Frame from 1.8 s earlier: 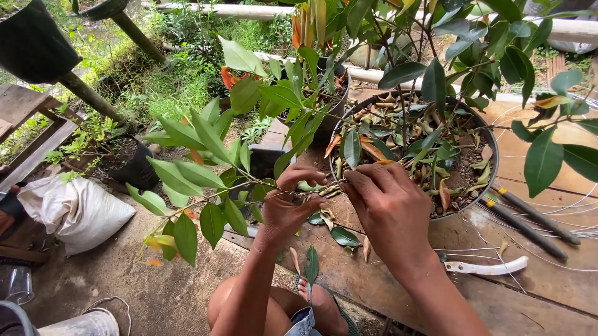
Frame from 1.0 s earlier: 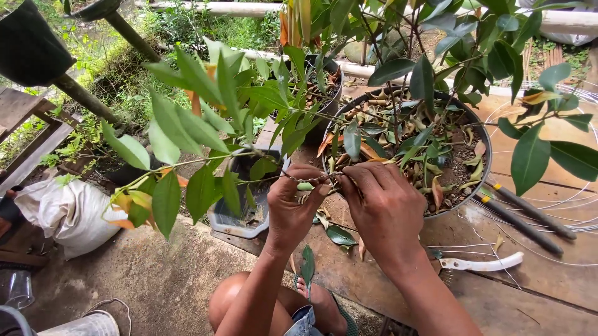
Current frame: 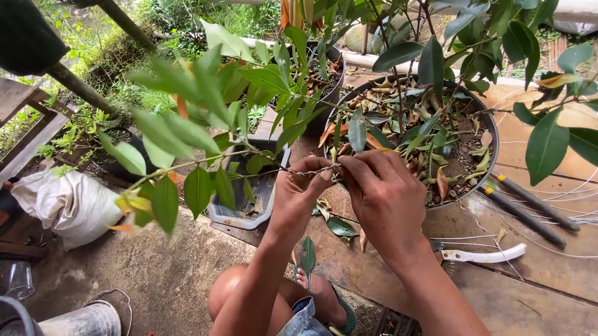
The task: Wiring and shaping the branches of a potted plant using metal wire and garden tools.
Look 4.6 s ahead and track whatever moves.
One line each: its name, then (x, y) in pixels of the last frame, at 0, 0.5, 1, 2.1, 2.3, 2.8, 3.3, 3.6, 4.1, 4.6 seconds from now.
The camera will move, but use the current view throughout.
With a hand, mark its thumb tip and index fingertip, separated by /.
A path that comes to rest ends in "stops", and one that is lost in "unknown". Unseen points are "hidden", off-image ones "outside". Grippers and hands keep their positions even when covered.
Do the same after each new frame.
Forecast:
pruning shears with red and white handles: (448, 258) (448, 258) (448, 258) (448, 258) (448, 258) (448, 258) (448, 258) (448, 258) (451, 275) (505, 279)
left hand: (333, 173)/(335, 167) (331, 167)/(329, 172) (332, 167)/(331, 163) (320, 170)/(324, 174) (328, 174)/(326, 169) (324, 177)/(313, 159) (325, 172)/(324, 166) (317, 177)/(313, 155) (323, 182)/(319, 173) (324, 182)/(321, 175)
right hand: (342, 163)/(340, 161) (340, 164)/(340, 161) (341, 164)/(340, 161) (343, 164)/(345, 154) (343, 164)/(343, 155) (341, 157)/(341, 156) (504, 282)/(514, 248) (447, 315)/(475, 246) (465, 314)/(475, 261) (512, 312)/(506, 254)

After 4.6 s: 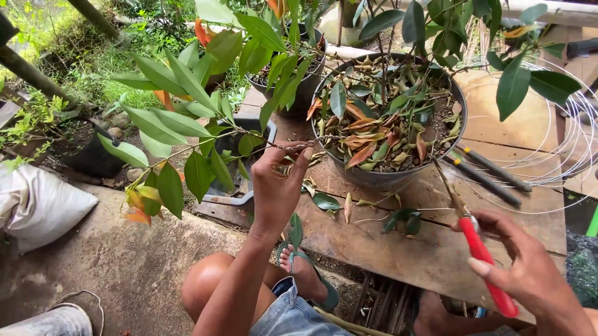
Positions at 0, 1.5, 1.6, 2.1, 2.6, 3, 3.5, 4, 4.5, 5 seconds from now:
pruning shears with red and white handles: (472, 235) (378, 215) (373, 206) (366, 201) (364, 198) (364, 198) (428, 239) (450, 230) (454, 213) (454, 213)
short piece of silver wire: (299, 146) (298, 147) (296, 147) (294, 149) (292, 149) (290, 144) (290, 147) (289, 153) (294, 158) (294, 153)
left hand: (309, 154)/(306, 148) (311, 156)/(308, 148) (310, 157)/(308, 149) (309, 158)/(307, 151) (310, 157)/(309, 151) (305, 155)/(303, 150) (311, 155)/(313, 133) (320, 149)/(315, 141) (317, 157)/(313, 148) (316, 154)/(319, 141)
right hand: (477, 267)/(472, 218) (379, 248)/(384, 202) (370, 238)/(377, 192) (366, 235)/(373, 188) (366, 232)/(374, 186) (367, 235)/(377, 189) (436, 276)/(449, 224) (440, 264)/(466, 217) (400, 223)/(407, 197) (334, 146)/(340, 147)

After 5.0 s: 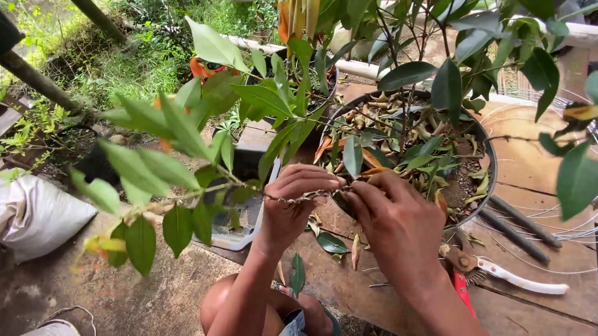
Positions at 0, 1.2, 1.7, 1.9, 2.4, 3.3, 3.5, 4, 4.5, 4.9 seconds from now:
short piece of silver wire: (308, 196) (348, 180) (318, 186) (310, 185) (297, 181) hidden hidden hidden hidden hidden
left hand: (334, 203)/(337, 186) (353, 172)/(347, 181) (329, 203)/(312, 160) (311, 194)/(304, 163) (286, 189)/(285, 173) (315, 193)/(293, 172) (313, 191)/(297, 180) (321, 187)/(317, 178) (333, 178)/(328, 176) (333, 189)/(318, 166)
right hand: (352, 190)/(358, 191) (365, 189)/(360, 195) (366, 189)/(364, 136) (363, 180)/(378, 102) (347, 184)/(340, 134) (289, 186)/(284, 141) (294, 185)/(277, 141) (324, 195)/(286, 166) (347, 183)/(307, 158) (366, 211)/(367, 168)

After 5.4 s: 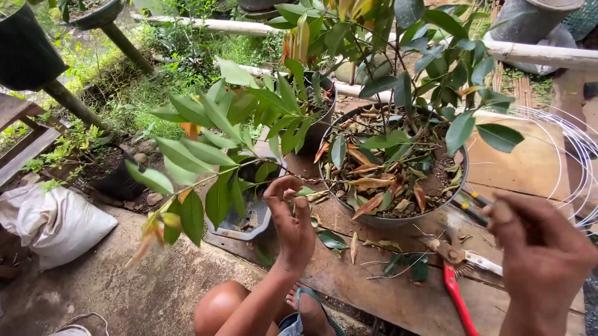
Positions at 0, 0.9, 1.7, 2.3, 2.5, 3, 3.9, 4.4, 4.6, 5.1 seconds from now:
leafy plant in large round black pot: (394, 156) (391, 157) (382, 167) (390, 155) (381, 158) stops
left hand: (302, 197)/(293, 180) (315, 164)/(310, 162) (291, 127)/(328, 127) (296, 123)/(324, 122) (283, 134)/(312, 135) (295, 180)/(298, 156) (337, 162)/(331, 151) (350, 168)/(344, 155) (357, 160)/(352, 153) (347, 154)/(338, 144)
right hand: (498, 212)/(505, 195) (458, 133)/(451, 133) (443, 192)/(454, 180) (289, 291)/(275, 276) (300, 270)/(289, 249) (383, 268)/(381, 250) (359, 182)/(359, 157) (361, 175)/(359, 156) (356, 169)/(353, 158) (354, 160)/(363, 142)

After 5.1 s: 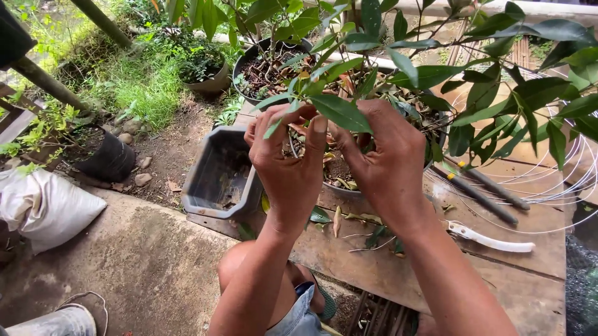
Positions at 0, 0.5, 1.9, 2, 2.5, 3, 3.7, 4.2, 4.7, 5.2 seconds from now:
short piece of silver wire: (329, 131) hidden hidden hidden (332, 122) (339, 117) hidden hidden (325, 138) (331, 140)
left hand: (325, 114)/(316, 104) (330, 115)/(327, 100) (328, 117)/(320, 102) (330, 118)/(311, 99) (332, 117)/(316, 103) (330, 116)/(303, 91) (319, 135)/(305, 112) (346, 139)/(335, 124) (342, 148)/(332, 133) (335, 149)/(313, 128)
right hand: (334, 121)/(344, 101) (348, 107)/(342, 97) (343, 114)/(339, 107) (344, 117)/(342, 104) (333, 120)/(334, 109) (343, 121)/(348, 105) (382, 133)/(382, 117) (339, 123)/(339, 106) (317, 121)/(322, 114) (338, 141)/(344, 99)

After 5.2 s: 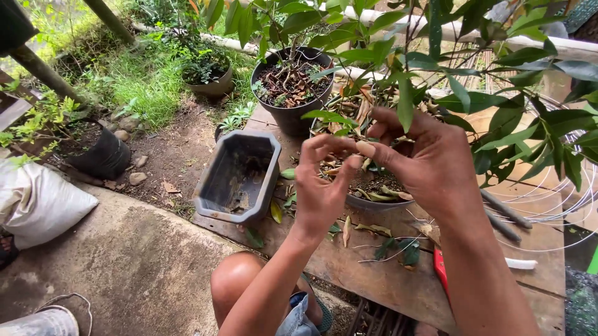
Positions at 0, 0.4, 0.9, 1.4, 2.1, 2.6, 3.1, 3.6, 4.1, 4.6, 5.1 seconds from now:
short piece of silver wire: (359, 151) (364, 133) (352, 123) (346, 126) (374, 134) (393, 150) (382, 148) (381, 148) (359, 126) (354, 129) (355, 129)
left hand: (363, 161)/(341, 139) (355, 106)/(352, 96) (356, 103)/(360, 92) (349, 120)/(342, 115) (310, 85)/(323, 88) (387, 129)/(368, 111) (336, 129)/(329, 121) (352, 128)/(350, 120) (362, 134)/(364, 108) (357, 127)/(351, 117) (357, 129)/(353, 97)
right hand: (366, 153)/(373, 113) (369, 149)/(374, 119) (345, 134)/(356, 118) (356, 132)/(351, 120) (394, 142)/(396, 128) (414, 184)/(413, 159) (401, 185)/(403, 157) (403, 178)/(403, 158) (358, 140)/(361, 125) stops

